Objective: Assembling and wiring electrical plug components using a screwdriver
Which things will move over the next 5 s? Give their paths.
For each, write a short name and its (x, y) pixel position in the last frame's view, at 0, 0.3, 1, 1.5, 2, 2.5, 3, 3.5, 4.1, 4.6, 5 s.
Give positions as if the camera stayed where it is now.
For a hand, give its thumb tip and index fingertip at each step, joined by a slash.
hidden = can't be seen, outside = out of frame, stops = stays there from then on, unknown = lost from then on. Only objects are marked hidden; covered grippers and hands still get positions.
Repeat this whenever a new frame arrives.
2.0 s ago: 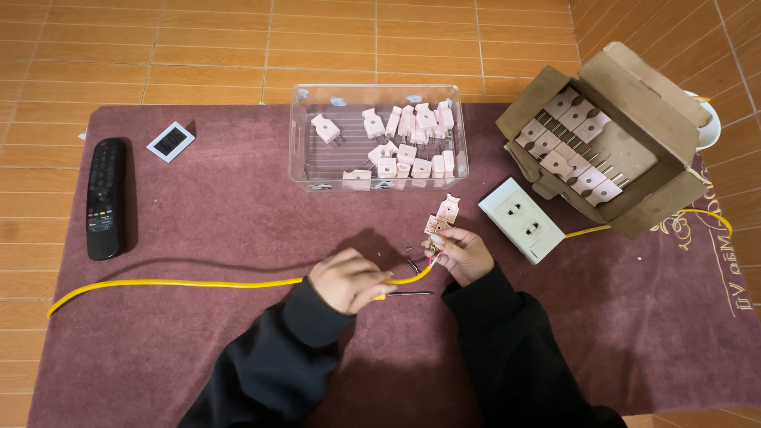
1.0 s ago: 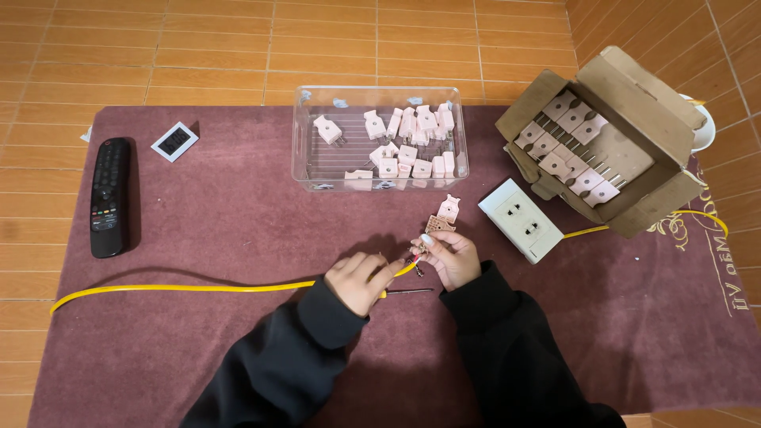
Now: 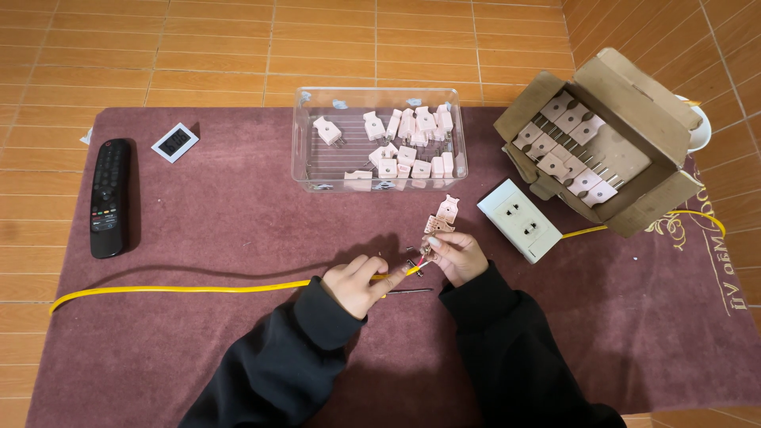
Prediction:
yellow electrical cable: (244, 289) (244, 290) (244, 272) (244, 283) stops
yellow and blue screwdriver: (385, 292) (385, 292) (383, 285) (366, 252) (359, 254) (363, 257) (367, 253) (366, 256) (363, 290) stops
metal plug pin: (426, 250) (427, 250) (438, 226) (430, 237) (421, 246) (422, 249) (422, 248) (424, 248) (426, 243) (418, 223) (418, 225)
metal plug pin: (415, 269) (415, 269) (415, 269) (415, 269) (415, 269) (415, 269) (415, 269) (415, 269) (415, 269) (411, 269) (419, 248)
left hand: (391, 275)/(400, 272) (391, 275)/(403, 273) (382, 280)/(385, 279) (367, 265)/(369, 250) (355, 252)/(359, 252) (353, 248)/(358, 262) (366, 262)/(373, 243) (364, 262)/(369, 250) (384, 275)/(382, 266) (379, 265)/(379, 257) (377, 265)/(379, 257)
right hand: (433, 241)/(432, 236) (431, 241)/(429, 236) (453, 218)/(452, 213) (438, 224)/(440, 219) (431, 238)/(431, 231) (420, 242)/(426, 234) (426, 240)/(428, 232) (428, 239)/(431, 231) (435, 232)/(434, 227) (414, 273)/(411, 256) (425, 247)/(426, 237)

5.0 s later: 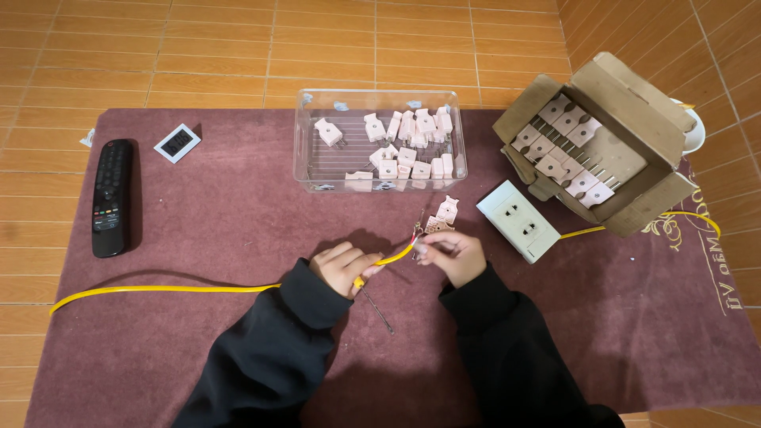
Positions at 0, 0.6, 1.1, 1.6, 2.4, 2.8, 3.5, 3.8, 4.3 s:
yellow electrical cable: (244, 289) (244, 290) (244, 293) (241, 300) (241, 304) (241, 299) (241, 285) stops
yellow and blue screwdriver: (363, 288) (364, 289) (364, 291) (356, 284) (357, 281) (357, 280) (352, 249) (363, 249) (366, 255)
metal plug pin: (419, 248) (429, 234) (426, 236) (428, 238) (426, 236) (421, 239) stops
left hand: (377, 266)/(379, 258) (376, 267)/(380, 260) (379, 268)/(382, 263) (373, 270)/(377, 270) (373, 265)/(375, 265) (372, 263)/(375, 262) (364, 260)/(358, 235) (364, 260)/(364, 243) (365, 262)/(366, 250)
right hand: (424, 249)/(425, 239) (440, 231)/(439, 226) (436, 231)/(436, 226) (434, 234)/(435, 226) (430, 242)/(432, 236) stops

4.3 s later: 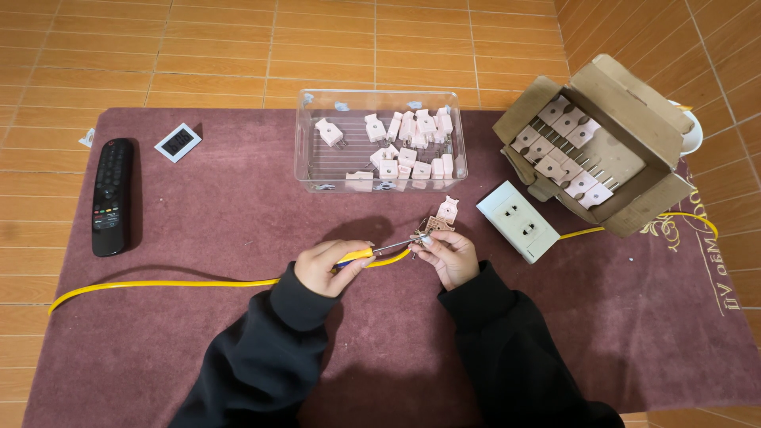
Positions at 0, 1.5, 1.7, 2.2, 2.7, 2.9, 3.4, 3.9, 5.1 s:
yellow and blue screwdriver: (367, 253) (362, 252) (364, 252) (362, 252) (369, 260) (367, 256) (329, 238) stops
pink plug cover half: (447, 210) (447, 210) (447, 210) (447, 210) (447, 210) (447, 210) (447, 210) (448, 207) (429, 217)
left hand: (367, 260)/(367, 249) (356, 254)/(365, 243) (359, 255)/(370, 245) (355, 251)/(365, 234) (369, 271)/(376, 273) (361, 261)/(372, 258) (379, 268)/(375, 256) stops
right hand: (430, 239)/(431, 235) (423, 246)/(424, 239) (425, 244)/(426, 237) (426, 244)/(426, 237) (431, 242)/(429, 236) (432, 240)/(430, 233) (435, 241)/(436, 238) (418, 235)/(431, 204) (426, 233)/(438, 212)

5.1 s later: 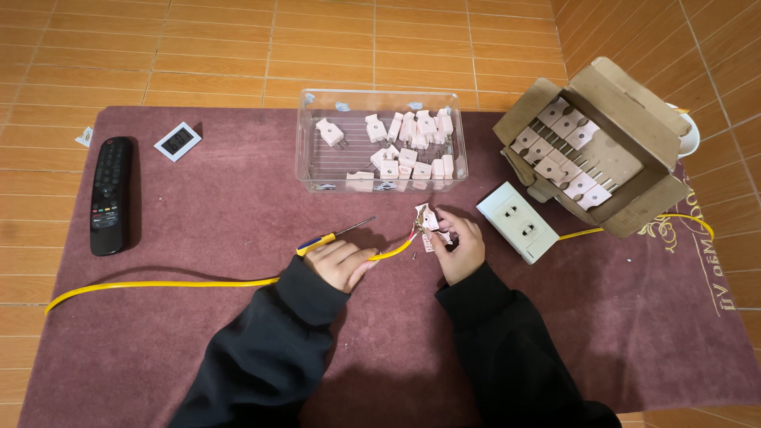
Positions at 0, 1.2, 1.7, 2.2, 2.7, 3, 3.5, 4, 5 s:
yellow electrical cable: (241, 283) (242, 291) (242, 293) (243, 294) (243, 302) (243, 303) (232, 306) (230, 306) (240, 292)
pink plug base half: (434, 240) (427, 225) (418, 227) (418, 234) (419, 235) (416, 233) (383, 261) (375, 269) (404, 248)
metal plug pin: (417, 221) (408, 209) (423, 218) (419, 221) (420, 218) (417, 219) hidden hidden hidden
left hand: (375, 259)/(375, 253) (366, 254)/(377, 246) (368, 259)/(380, 250) (367, 260)/(379, 250) (377, 268)/(387, 257) (378, 269)/(386, 260) (379, 259)/(373, 237) (363, 245)/(362, 236) (135, 228)/(106, 207)
right hand: (426, 234)/(438, 213) (415, 233)/(420, 213) (415, 236)/(414, 206) (413, 233)/(413, 213) (421, 223)/(414, 210) (419, 225)/(412, 211) (392, 251)/(384, 241) (378, 265)/(369, 257) (403, 246)/(398, 240)

